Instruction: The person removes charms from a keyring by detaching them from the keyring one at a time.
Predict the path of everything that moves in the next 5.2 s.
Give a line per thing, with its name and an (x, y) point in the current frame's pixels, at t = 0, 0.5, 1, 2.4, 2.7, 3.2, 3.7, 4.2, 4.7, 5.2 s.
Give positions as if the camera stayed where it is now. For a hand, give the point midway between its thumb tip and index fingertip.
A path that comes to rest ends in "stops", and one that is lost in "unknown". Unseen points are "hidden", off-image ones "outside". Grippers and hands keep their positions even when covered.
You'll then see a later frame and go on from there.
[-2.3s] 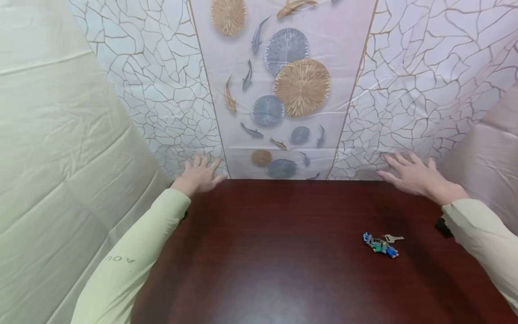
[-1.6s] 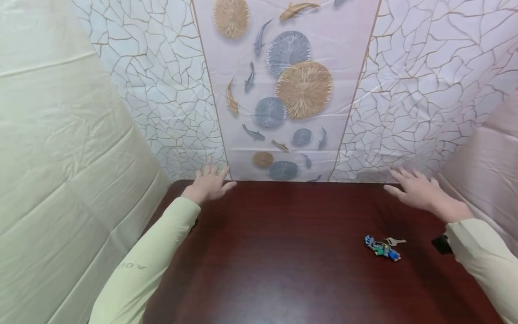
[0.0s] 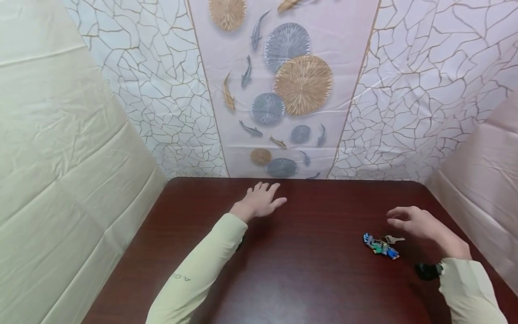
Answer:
keyring with key and colorful charms: (386, 247) (386, 247) (386, 247) (385, 251) (386, 252) (386, 253) (381, 252) (375, 248) (368, 243) (360, 236)
left hand: (287, 190) (309, 201) (333, 214) (376, 240) (376, 242) (374, 242) (370, 244) (367, 243) (363, 243) (357, 237)
right hand: (390, 219) (393, 231) (393, 232) (389, 238) (391, 241) (389, 242) (383, 239) (374, 233) (371, 229) (365, 221)

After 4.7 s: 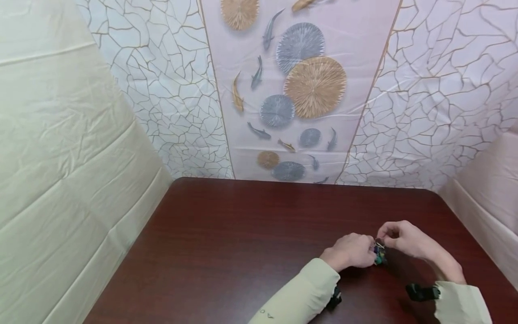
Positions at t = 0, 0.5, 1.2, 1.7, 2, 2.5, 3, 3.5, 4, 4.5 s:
keyring with key and colorful charms: (380, 253) (372, 246) (360, 233) (354, 227) (351, 225) (346, 225) (340, 223) (332, 223) (326, 226) (326, 227)
small blue-gray charm: hidden hidden (346, 227) (336, 222) (333, 220) (328, 218) (322, 218) (314, 216) (309, 215) (308, 216)
left hand: (374, 253) (368, 247) (361, 228) (353, 218) (350, 216) (347, 215) (340, 216) (333, 212) (328, 210) (328, 212)
right hand: (383, 239) (377, 230) (367, 219) (362, 213) (359, 210) (354, 207) (347, 208) (341, 207) (336, 208) (334, 208)

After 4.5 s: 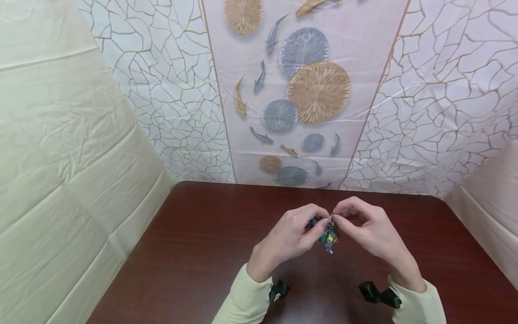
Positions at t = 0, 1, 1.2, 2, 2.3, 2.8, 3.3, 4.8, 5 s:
right hand: (338, 216) (340, 222) (340, 224) (336, 229) (336, 226) (331, 225) stops

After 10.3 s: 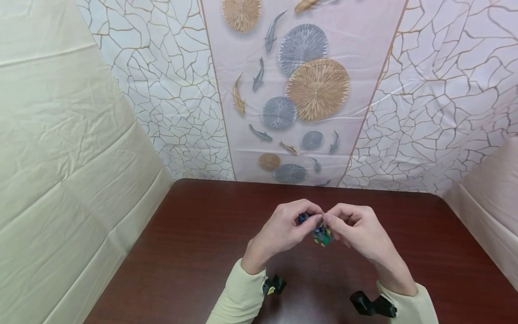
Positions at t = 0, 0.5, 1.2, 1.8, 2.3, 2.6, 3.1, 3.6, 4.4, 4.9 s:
keyring with key and colorful charms: (323, 233) (321, 232) (321, 232) (321, 230) (320, 227) (316, 223) (315, 222) (319, 226) stops
small blue-gray charm: (303, 218) (299, 219) (304, 221) (301, 219) (295, 217) (285, 219) (268, 219) (257, 232) (234, 235) (233, 237)
left hand: (327, 218) (324, 218) (325, 219) (323, 218) (316, 216) (306, 217) (288, 218) (269, 226) (244, 226) (241, 228)
right hand: (329, 220) (328, 220) (328, 220) (329, 218) (329, 211) (327, 207) (324, 207) (327, 212) stops

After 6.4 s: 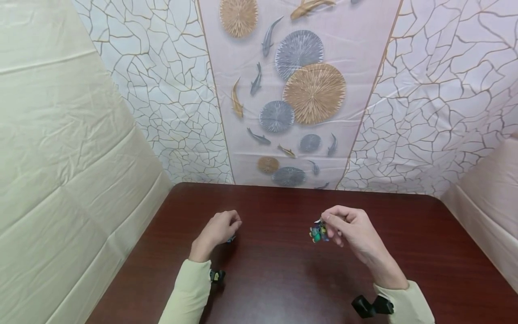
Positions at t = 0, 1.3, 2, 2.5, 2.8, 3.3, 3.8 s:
left hand: (246, 223) (285, 221) (319, 226) (327, 225) (326, 227) (321, 229) (322, 231)

